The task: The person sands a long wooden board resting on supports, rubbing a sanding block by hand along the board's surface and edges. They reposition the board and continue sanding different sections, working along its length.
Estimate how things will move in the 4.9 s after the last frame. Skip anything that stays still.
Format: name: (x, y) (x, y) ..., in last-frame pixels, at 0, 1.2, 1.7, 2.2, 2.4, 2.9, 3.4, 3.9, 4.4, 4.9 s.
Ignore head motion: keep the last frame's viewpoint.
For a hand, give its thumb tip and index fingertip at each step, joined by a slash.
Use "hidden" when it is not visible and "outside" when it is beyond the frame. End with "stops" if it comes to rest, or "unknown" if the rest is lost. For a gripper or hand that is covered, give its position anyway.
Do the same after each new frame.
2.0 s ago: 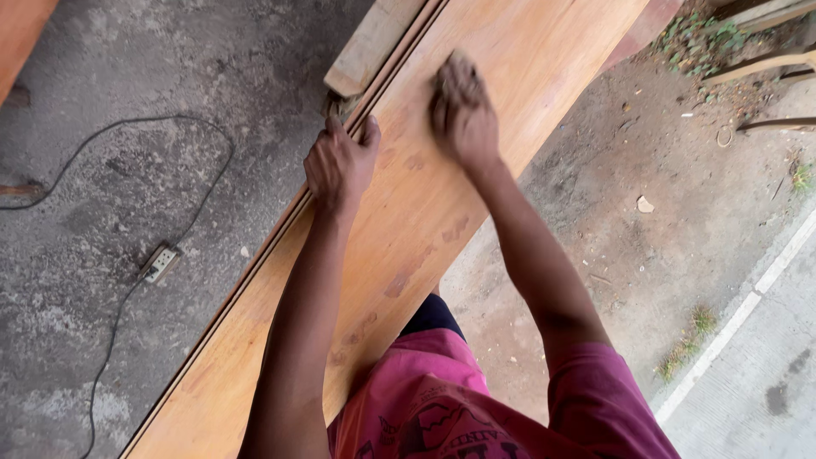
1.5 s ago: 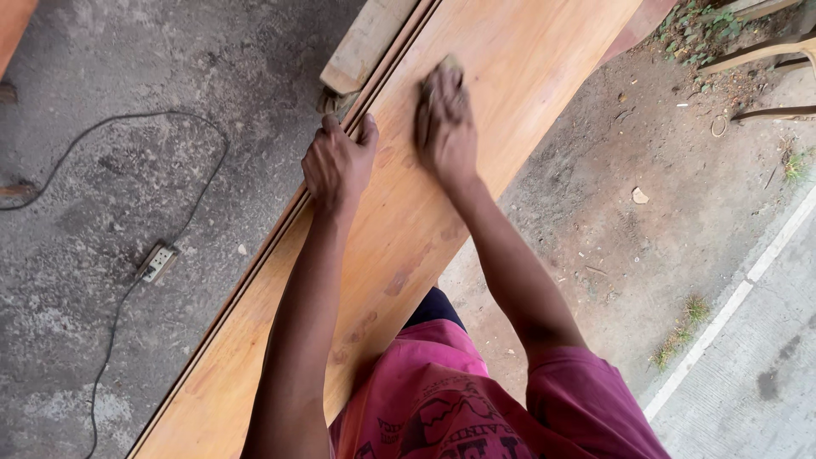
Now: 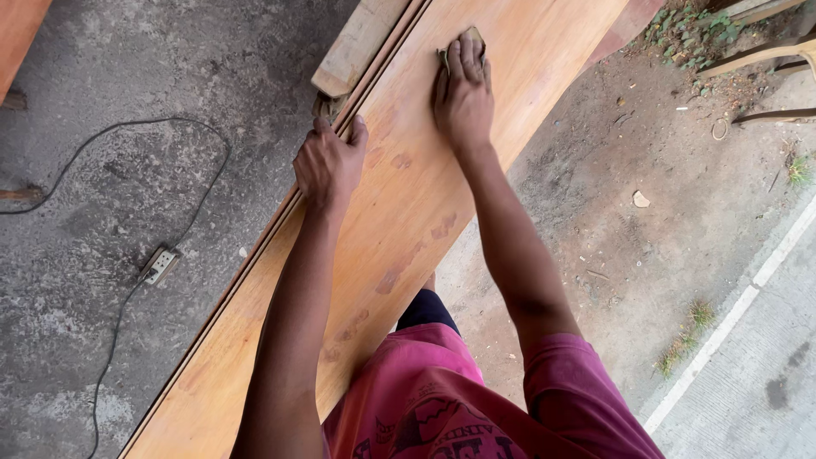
small worn sanding block: (465, 46) (431, 99) (449, 79) (478, 33) (383, 107) (425, 33) (386, 122) (388, 102) (446, 20) (418, 61)
left hand: (357, 117)/(328, 135) (356, 120)/(331, 140) (358, 120)/(332, 141) (358, 118)/(328, 133) (346, 120)/(333, 135) (353, 122)/(331, 122) (354, 115)/(336, 125) (347, 120)/(332, 125) (357, 92)/(345, 103) (383, 60)/(369, 77)
right hand: (440, 85)/(446, 57) (426, 109)/(429, 81) (435, 105)/(442, 76) (451, 64)/(460, 39) (389, 110)/(391, 78) (398, 80)/(400, 50) (394, 119)/(392, 86) (393, 114)/(389, 82) (450, 36)/outside (433, 56)/(430, 18)

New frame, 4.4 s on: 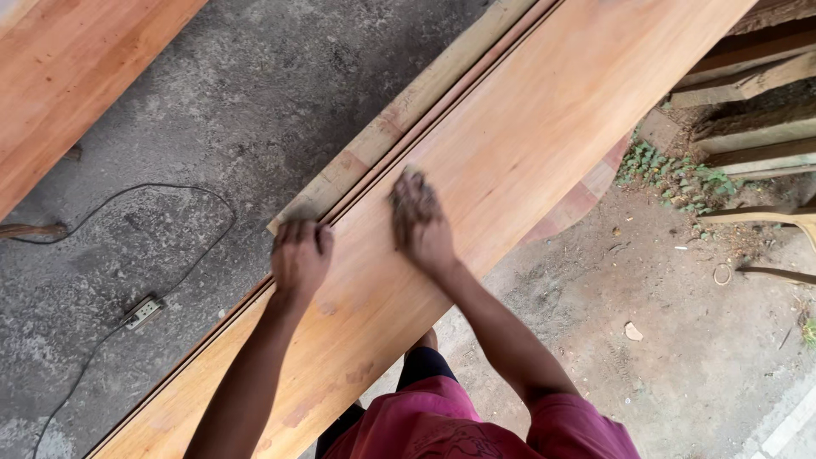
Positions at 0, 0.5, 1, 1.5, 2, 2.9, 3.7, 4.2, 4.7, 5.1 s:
small worn sanding block: (409, 186) (383, 212) (419, 184) (529, 194) (507, 229) (426, 308) (438, 223) (387, 255) (418, 185) (591, 11)
left hand: (325, 229)/(314, 234) (352, 206)/(339, 217) (357, 200)/(345, 210) (355, 202)/(344, 214) (356, 198)/(344, 208) (350, 203)/(340, 212) (354, 203)/(343, 214) (355, 200)/(344, 210) (341, 212)/(333, 224) (330, 224)/(325, 232)
right hand: (412, 198)/(414, 172) (397, 209)/(398, 181) (420, 195)/(419, 167) (480, 228)/(491, 205) (472, 267)/(478, 245) (433, 312)/(439, 284) (438, 241)/(446, 214) (404, 260)/(406, 231) (436, 191)/(431, 163) (543, 48)/(546, 26)

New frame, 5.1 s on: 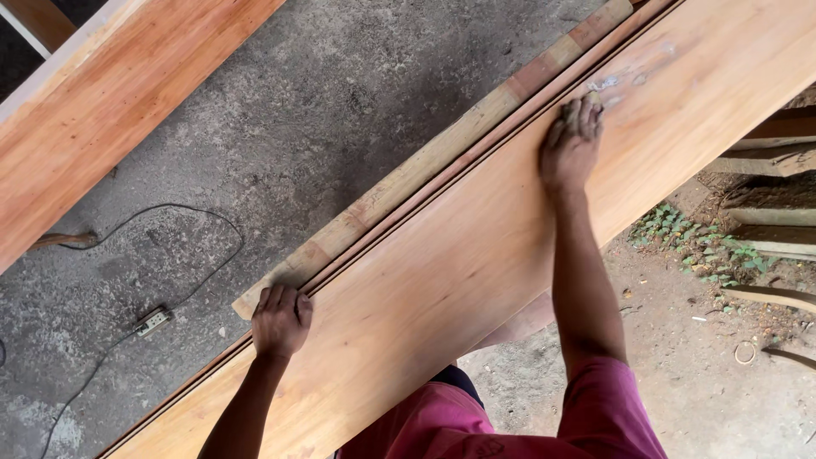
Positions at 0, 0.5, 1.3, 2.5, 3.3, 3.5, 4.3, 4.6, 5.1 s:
small worn sanding block: (583, 111) (606, 92) (503, 192) (749, 93) outside (744, 4) (600, 109) (682, 50) (632, 87)
left hand: (301, 296)/(296, 302) (292, 305)/(289, 313) (292, 290)/(288, 298) (405, 274)/(401, 207) (395, 292)/(396, 223) (407, 293)/(403, 223) (516, 157)/(497, 129) (549, 130)/(530, 111) (559, 125)/(536, 115)
right hand: (531, 141)/(536, 119) (577, 121)/(568, 96) (491, 213)/(504, 187) (728, 101)/(742, 78) (783, 5)/outside (720, 21)/outside (601, 130)/(602, 102) (647, 91)/(660, 64) (631, 100)/(636, 74)

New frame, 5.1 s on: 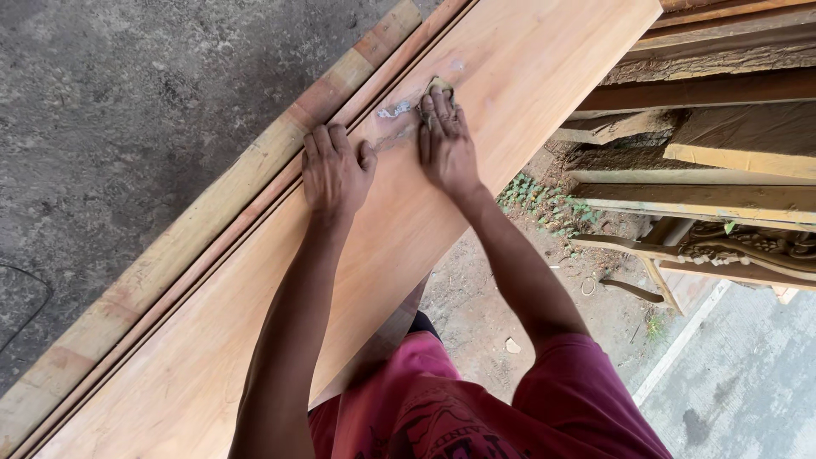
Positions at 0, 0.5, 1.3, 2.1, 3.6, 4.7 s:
small worn sanding block: (437, 96) (464, 65) (438, 93) (449, 74) (461, 67) (515, 114)
left hand: (366, 145)/(338, 136) (369, 144)/(342, 138) (368, 144)/(341, 138) (367, 145)/(341, 137) (365, 146)/(339, 140) (344, 138)/(336, 138)
right hand: (437, 110)/(439, 81) (451, 85)/(460, 59) (429, 96)/(442, 70) (440, 92)/(452, 66) (436, 96)/(447, 73) (506, 126)/(512, 118)

